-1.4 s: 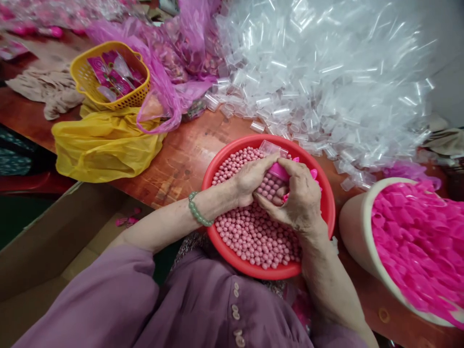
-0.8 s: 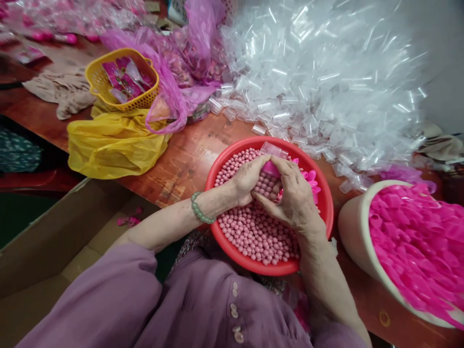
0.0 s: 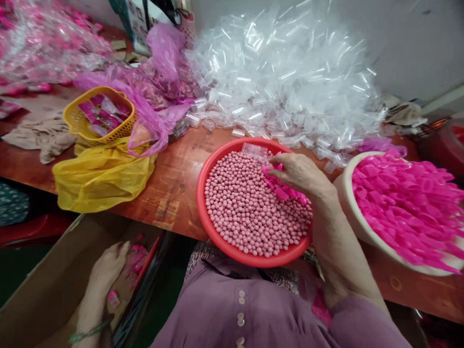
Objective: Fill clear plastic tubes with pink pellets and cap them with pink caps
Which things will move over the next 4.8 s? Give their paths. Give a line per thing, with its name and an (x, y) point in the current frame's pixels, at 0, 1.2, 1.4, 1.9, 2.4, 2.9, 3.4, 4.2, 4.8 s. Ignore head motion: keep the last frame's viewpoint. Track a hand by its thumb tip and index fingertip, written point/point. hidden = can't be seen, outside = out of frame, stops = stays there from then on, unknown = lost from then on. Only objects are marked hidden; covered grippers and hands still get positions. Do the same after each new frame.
clear plastic tube: (254, 152) (256, 149) (262, 159) (299, 161) (275, 169) (258, 175) (244, 180) (247, 177) (249, 176)
left hand: (132, 241)/(130, 247) (246, 154)/(246, 153) (257, 168)/(255, 166) (241, 181)/(243, 177) (238, 185)/(235, 191) (241, 195)/(241, 191) (248, 192)/(250, 179) (252, 184)/(258, 179) (252, 189)/(259, 182)
right hand: (268, 169)/(266, 166) (264, 161)/(263, 145) (266, 168)/(261, 144) (293, 169)/(288, 151) (271, 203)/(266, 209) (259, 197)/(257, 188) (245, 203)/(245, 197) (258, 188)/(256, 173) (245, 186)/(258, 175)

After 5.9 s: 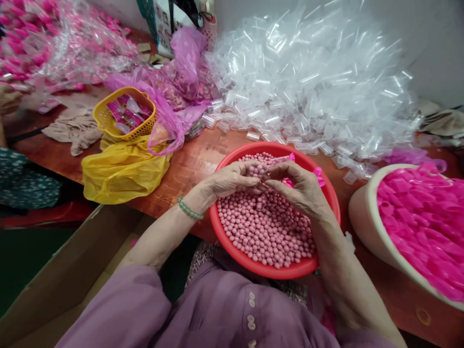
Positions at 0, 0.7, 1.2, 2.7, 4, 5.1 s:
clear plastic tube: (257, 173) (257, 178) (257, 168) (251, 164) (253, 170) (246, 179)
pink cap: hidden hidden (292, 185) (266, 171) (263, 164) (250, 166)
left hand: (263, 183)/(267, 170) (262, 193)/(267, 183) (267, 174)/(264, 173) (263, 171)/(266, 167) (268, 176)/(265, 178) (252, 148)/(259, 171)
right hand: (266, 181)/(268, 175) (258, 184)/(266, 176) (292, 187)/(291, 186) (268, 175)/(262, 166) (256, 178)/(256, 156) (238, 187)/(246, 152)

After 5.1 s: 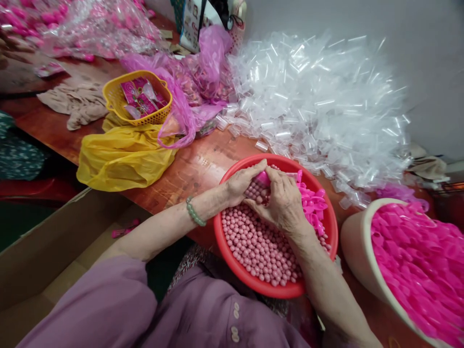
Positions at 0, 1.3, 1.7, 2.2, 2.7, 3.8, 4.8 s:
clear plastic tube: hidden hidden (273, 210) (265, 202) (271, 197) (265, 194) (261, 184)
pink cap: hidden hidden hidden hidden hidden (298, 191) (281, 186)
left hand: (267, 160)/(271, 184) (146, 228)/(143, 225) (209, 205)/(211, 192) (264, 215)/(271, 193) (277, 209)/(275, 202) (275, 209)/(271, 204) (279, 198)/(273, 189)
right hand: (246, 196)/(263, 164) (261, 225)/(260, 212) (265, 216)/(268, 211) (268, 211)/(267, 198) (279, 208)/(273, 190) (298, 193)/(297, 189) (284, 189)/(287, 182)

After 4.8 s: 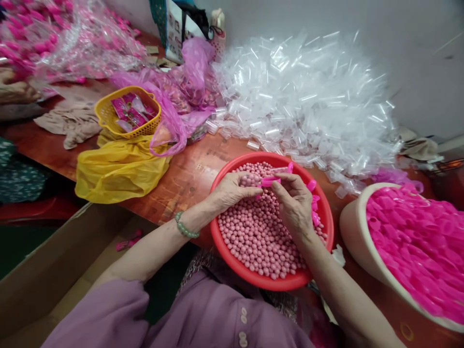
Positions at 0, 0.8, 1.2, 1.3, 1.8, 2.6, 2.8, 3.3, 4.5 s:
clear plastic tube: (251, 181) (251, 179) (253, 187) (252, 185) (252, 183) (253, 191) (254, 190) (253, 188) (253, 192)
pink cap: (269, 181) (268, 186) (272, 190) (267, 192) (262, 194) (265, 185) (272, 185) (260, 180) (260, 180)
left hand: (268, 192)/(263, 185) (266, 186)/(263, 185) (267, 199)/(265, 192) (267, 194)/(264, 191) (267, 193)/(265, 192) (266, 202)/(260, 200) (264, 201)/(260, 195) (266, 199)/(265, 194) (266, 193)/(261, 196)
right hand: (272, 183)/(275, 177) (261, 190)/(264, 182) (275, 182)/(270, 182) (270, 185)/(267, 187) (258, 197)/(255, 189) (266, 189)/(265, 183) (272, 188)/(272, 183) (263, 180)/(263, 174) (251, 193)/(256, 180)

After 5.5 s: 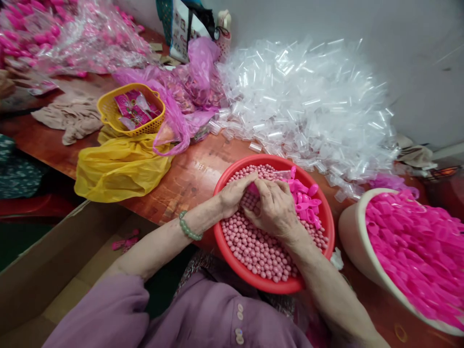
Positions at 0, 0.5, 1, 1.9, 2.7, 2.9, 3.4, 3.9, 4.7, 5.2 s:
clear plastic tube: (283, 175) (283, 175) (279, 177) (272, 181) (256, 191) (257, 191) (261, 187) (266, 189) (258, 190) (258, 185)
left hand: (255, 175)/(264, 187) (248, 187)/(252, 189) (138, 242)/(142, 245) (247, 183)/(257, 174) (258, 202)/(265, 175) (263, 203)/(269, 184) (266, 198)/(258, 198) (264, 199)/(265, 197) (267, 199)/(263, 195) (273, 197)/(262, 190)
right hand: (246, 202)/(249, 178) (255, 203)/(251, 183) (278, 174)/(279, 172) (275, 186)/(266, 175) (258, 200)/(252, 189) (259, 197)/(259, 189) (262, 197)/(265, 187) (265, 199)/(262, 181) (313, 195)/(309, 191) (303, 210)/(299, 205)

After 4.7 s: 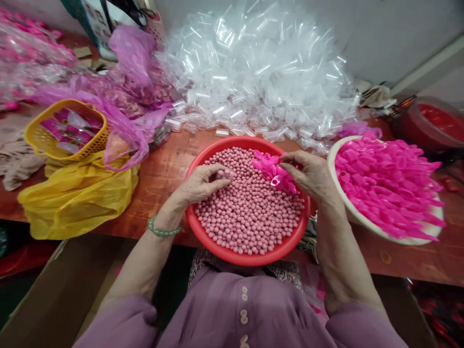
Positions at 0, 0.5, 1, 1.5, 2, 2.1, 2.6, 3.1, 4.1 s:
clear plastic tube: (225, 175) (220, 170) (239, 180) (231, 176) (229, 173) (228, 172) (226, 174) (226, 168) (234, 181)
pink cap: hidden (277, 176) (262, 180) (253, 181) (245, 175) (244, 173) (241, 175) (247, 167) (243, 164)
left hand: (235, 181)/(233, 178) (236, 178)/(228, 174) (262, 189)/(246, 184) (256, 186)/(238, 185) (252, 178)/(245, 173) (250, 177)/(245, 170) (248, 175)/(242, 171) (253, 168)/(244, 165) (260, 188)/(242, 192)
right hand: (281, 164)/(277, 160) (277, 180)/(273, 177) (267, 180)/(269, 173) (260, 185)/(264, 175) (247, 175)/(252, 171) (246, 176)/(249, 173) (241, 182)/(242, 177) (248, 170)/(250, 161) (244, 159)/(242, 152)

